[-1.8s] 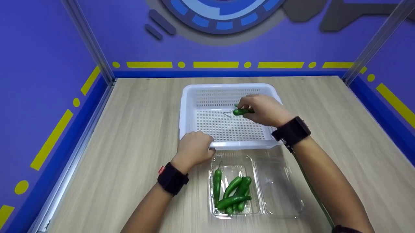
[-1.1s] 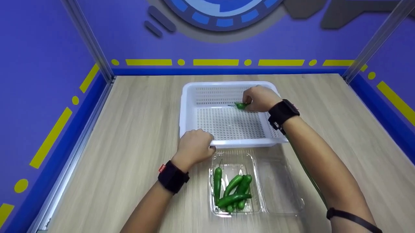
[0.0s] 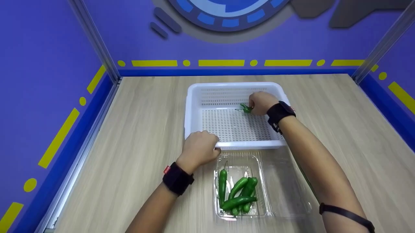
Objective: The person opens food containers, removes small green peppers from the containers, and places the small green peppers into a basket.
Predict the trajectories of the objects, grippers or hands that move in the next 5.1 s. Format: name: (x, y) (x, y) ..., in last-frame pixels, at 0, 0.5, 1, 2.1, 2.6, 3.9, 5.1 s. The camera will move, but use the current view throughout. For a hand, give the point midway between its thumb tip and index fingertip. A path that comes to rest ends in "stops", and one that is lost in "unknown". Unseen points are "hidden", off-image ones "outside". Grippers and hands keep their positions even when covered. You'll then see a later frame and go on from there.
right hand: (255, 113) (256, 113) (256, 113) (263, 112) (260, 114) (255, 111) (253, 123)

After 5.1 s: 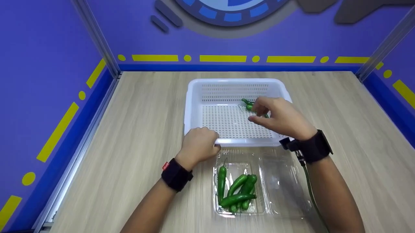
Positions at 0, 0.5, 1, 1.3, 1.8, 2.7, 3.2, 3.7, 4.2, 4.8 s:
right hand: (253, 120) (252, 127) (251, 135) (249, 144) (244, 158) (234, 176) (235, 177) (234, 181) (230, 178) (231, 181)

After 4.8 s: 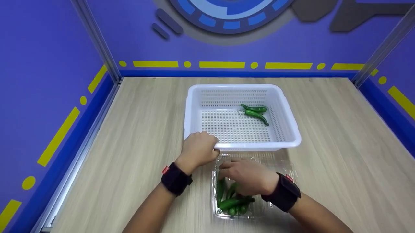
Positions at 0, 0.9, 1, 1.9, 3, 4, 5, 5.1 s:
small green pepper: (220, 188) (227, 194) (227, 194) (227, 194) (232, 183) (238, 144) (259, 109) (260, 108)
right hand: (230, 185) (237, 186) (237, 185) (235, 189) (240, 176) (249, 146) (269, 117) (270, 117)

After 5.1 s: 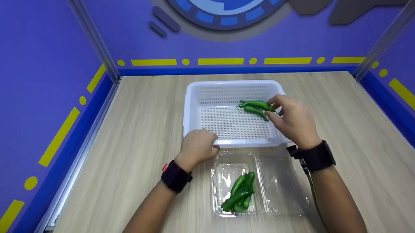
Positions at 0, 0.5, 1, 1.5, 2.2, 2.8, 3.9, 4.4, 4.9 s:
small green pepper: (258, 104) (261, 102) (261, 103) (258, 102) (253, 106) (253, 112) (252, 115) stops
right hand: (269, 112) (272, 109) (271, 108) (268, 106) (264, 110) (265, 115) (266, 116) (265, 119) (261, 118)

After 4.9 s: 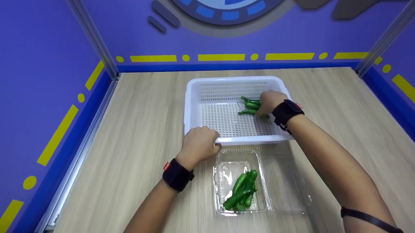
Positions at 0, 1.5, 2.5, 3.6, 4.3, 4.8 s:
right hand: (263, 115) (261, 110) (263, 117) (251, 162) (240, 180) (242, 182)

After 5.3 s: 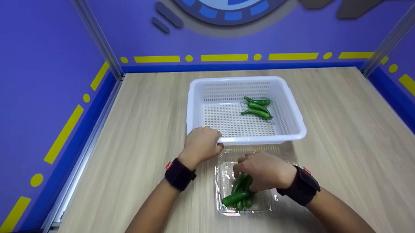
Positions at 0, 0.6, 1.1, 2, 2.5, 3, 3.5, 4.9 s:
small green pepper: (239, 182) (234, 183) (235, 181) (237, 178) (241, 166) (240, 153) (243, 139) (262, 109)
right hand: (248, 184) (246, 182) (247, 181) (247, 174) (250, 166) (251, 156) (254, 143) (272, 114)

